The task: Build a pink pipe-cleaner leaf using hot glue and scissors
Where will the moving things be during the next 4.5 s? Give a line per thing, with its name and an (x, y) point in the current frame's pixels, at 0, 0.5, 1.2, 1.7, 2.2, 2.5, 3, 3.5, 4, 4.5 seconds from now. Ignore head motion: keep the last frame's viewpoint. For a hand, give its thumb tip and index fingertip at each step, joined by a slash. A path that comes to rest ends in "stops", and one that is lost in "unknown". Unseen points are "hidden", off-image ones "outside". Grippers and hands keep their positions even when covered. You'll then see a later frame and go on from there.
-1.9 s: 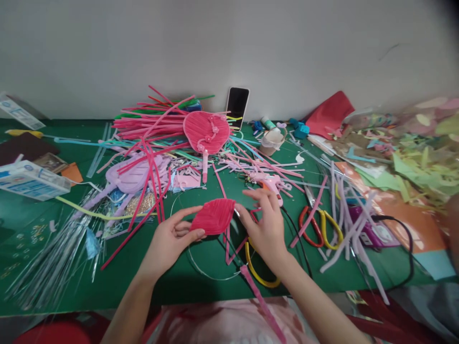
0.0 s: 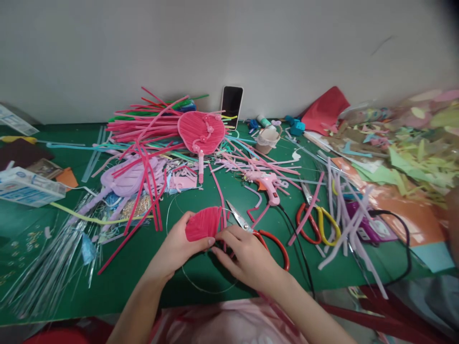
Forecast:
pink pipe-cleaner leaf on a wire hoop with a pink handle: (204, 224) (207, 230) (180, 206) (176, 228) (160, 237) (189, 224) (192, 218) stops
left hand: (216, 237)/(204, 221) (218, 241)/(198, 216) (201, 216)/(184, 187) (171, 214)/(187, 207) (165, 212)/(179, 218) (195, 199)/(199, 209) (184, 226)/(188, 225) (186, 236)/(193, 237) (146, 231)/(152, 238) (184, 236)/(186, 238)
right hand: (216, 247)/(214, 246) (225, 218)/(225, 212) (220, 215)/(208, 216) (195, 271)/(188, 260) (224, 248)/(217, 241) (263, 208)/(267, 206) (250, 191)/(273, 184) (246, 204)/(256, 196) (251, 204)/(258, 198) (202, 237)/(196, 234)

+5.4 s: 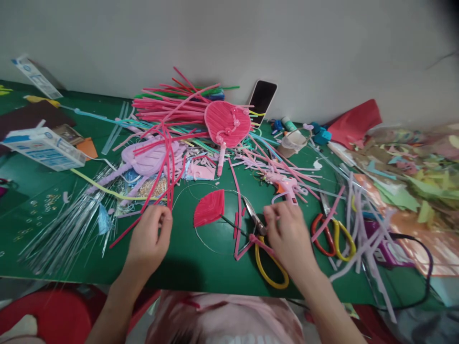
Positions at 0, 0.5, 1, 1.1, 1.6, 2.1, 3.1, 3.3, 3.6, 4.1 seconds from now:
pink hot glue gun: (285, 184) (285, 184) (283, 183) (283, 183) (298, 185) (241, 211) (230, 216) stops
left hand: (171, 215)/(173, 222) (199, 225)/(200, 226) (196, 230)/(201, 225) (196, 230)/(202, 224) (203, 218)/(202, 221) (195, 218)/(197, 222) (192, 227)/(197, 231) stops
right hand: (267, 208)/(265, 219) (272, 191)/(288, 190) (275, 193)/(290, 187) (276, 194)/(290, 187) (280, 197)/(308, 191) (242, 222)/(255, 218) (235, 227)/(245, 224) (234, 226)/(242, 225) (237, 227)/(242, 226) (239, 227)/(243, 226)

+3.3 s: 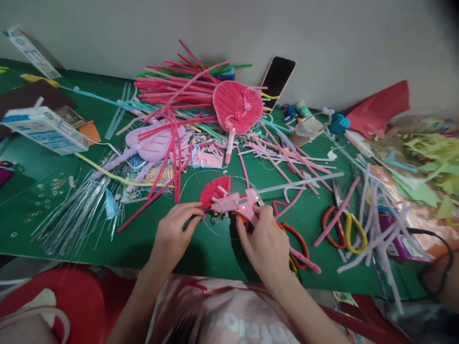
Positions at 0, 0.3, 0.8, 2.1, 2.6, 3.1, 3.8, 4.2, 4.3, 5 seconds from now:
pink pipe-cleaner leaf on a wire hoop with a pink handle: (214, 191) (215, 191) (215, 191) (219, 192) (199, 184) (210, 168) (221, 171) (228, 181) (229, 182) (234, 188)
pink hot glue gun: (240, 204) (241, 205) (241, 204) (306, 184) stops
left hand: (199, 214)/(204, 218) (199, 213)/(204, 219) (200, 214)/(203, 218) (209, 186)/(206, 182) (203, 155)/(203, 170) (187, 148)/(201, 168) (220, 167)/(217, 166) (238, 184)/(230, 186) (239, 185)/(230, 189) (236, 193)/(228, 196)
right hand: (242, 215)/(251, 214) (245, 216)/(251, 215) (247, 216)/(252, 215) (237, 226)/(248, 220) (276, 210)/(284, 207) (239, 199)/(237, 202) (261, 187)/(254, 190) (275, 177)/(266, 183) (278, 177)/(268, 183) (279, 182)/(277, 184)

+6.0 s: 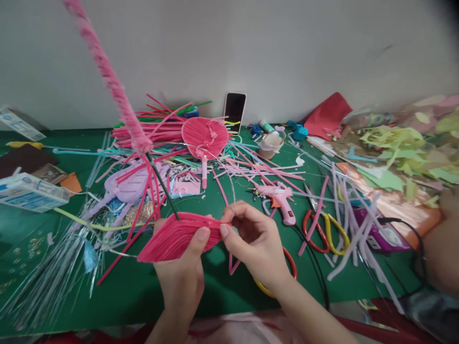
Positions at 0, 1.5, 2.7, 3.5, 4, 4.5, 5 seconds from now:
pink pipe-cleaner leaf on a wire hoop with a pink handle: (181, 236) (182, 236) (185, 234) (188, 233) (192, 233) (196, 230) (194, 221)
left hand: (203, 226)/(194, 224) (211, 225)/(200, 224) (212, 222)/(198, 222) (214, 223)/(201, 224) (219, 225)/(207, 222) (217, 226)/(204, 217) (196, 212)/(194, 209)
right hand: (218, 228)/(223, 227) (214, 227)/(221, 228) (217, 223)/(220, 225) (220, 223)/(225, 228) (223, 226)/(224, 225) (225, 223)/(228, 232) (219, 236)/(219, 214)

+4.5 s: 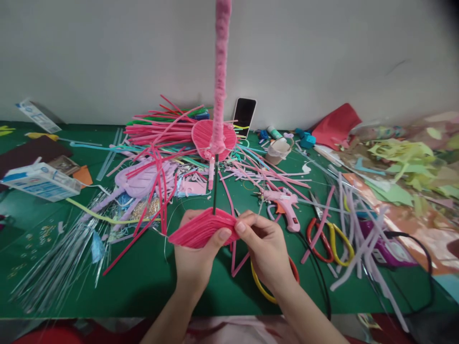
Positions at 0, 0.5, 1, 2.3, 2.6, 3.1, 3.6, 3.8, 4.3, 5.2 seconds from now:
pink pipe-cleaner leaf on a wire hoop with a pink handle: (205, 228) (204, 219) (200, 219) (209, 230) (208, 231) (206, 225) (206, 226) stops
pink hot glue gun: (285, 203) (285, 203) (285, 203) (283, 200) (285, 199) (274, 203) (264, 204) (264, 205) (264, 205) (282, 194)
left hand: (226, 225)/(213, 217) (208, 210)/(204, 208) (210, 213)/(198, 209) (218, 210)/(212, 211) (226, 218)/(208, 201) (222, 215)/(206, 197) (222, 215)/(208, 199) (222, 216)/(209, 199) (223, 216)/(211, 198) (229, 223)/(205, 196)
right hand: (234, 223)/(236, 232) (228, 235)/(228, 214) (255, 226)/(252, 220) (272, 215)/(294, 214) (279, 207)/(291, 206) (266, 216)/(286, 213) (259, 218)/(279, 219) (259, 218)/(277, 219) (262, 219)/(279, 221) (271, 206)/(290, 208)

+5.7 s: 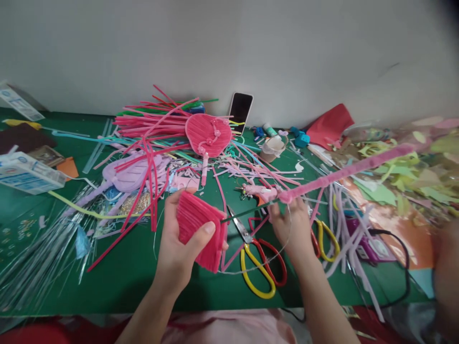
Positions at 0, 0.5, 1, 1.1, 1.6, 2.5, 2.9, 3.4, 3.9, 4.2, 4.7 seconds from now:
pink pipe-cleaner leaf on a wire hoop with a pink handle: (202, 230) (202, 228) (205, 229) (206, 231) (207, 238) (212, 230) (213, 230) (210, 225) (198, 215) (194, 215) (192, 215)
left hand: (219, 219)/(193, 195) (221, 215)/(202, 202) (219, 215)/(207, 213) (220, 216)/(208, 214) (223, 217)/(211, 216) (227, 221)/(229, 224) (228, 219)/(230, 222) (225, 214)/(226, 220) (213, 198)/(213, 202) (210, 200)/(212, 203) (207, 202)/(212, 203)
right hand: (274, 200)/(274, 199) (274, 205)/(268, 203) (270, 206)/(267, 206) (270, 205)/(267, 205) (268, 203)/(266, 202) (267, 197)/(264, 199) (267, 197)/(263, 200) (247, 206)/(249, 214) (230, 224)/(230, 222) (220, 223)/(219, 223) (220, 223)/(221, 221)

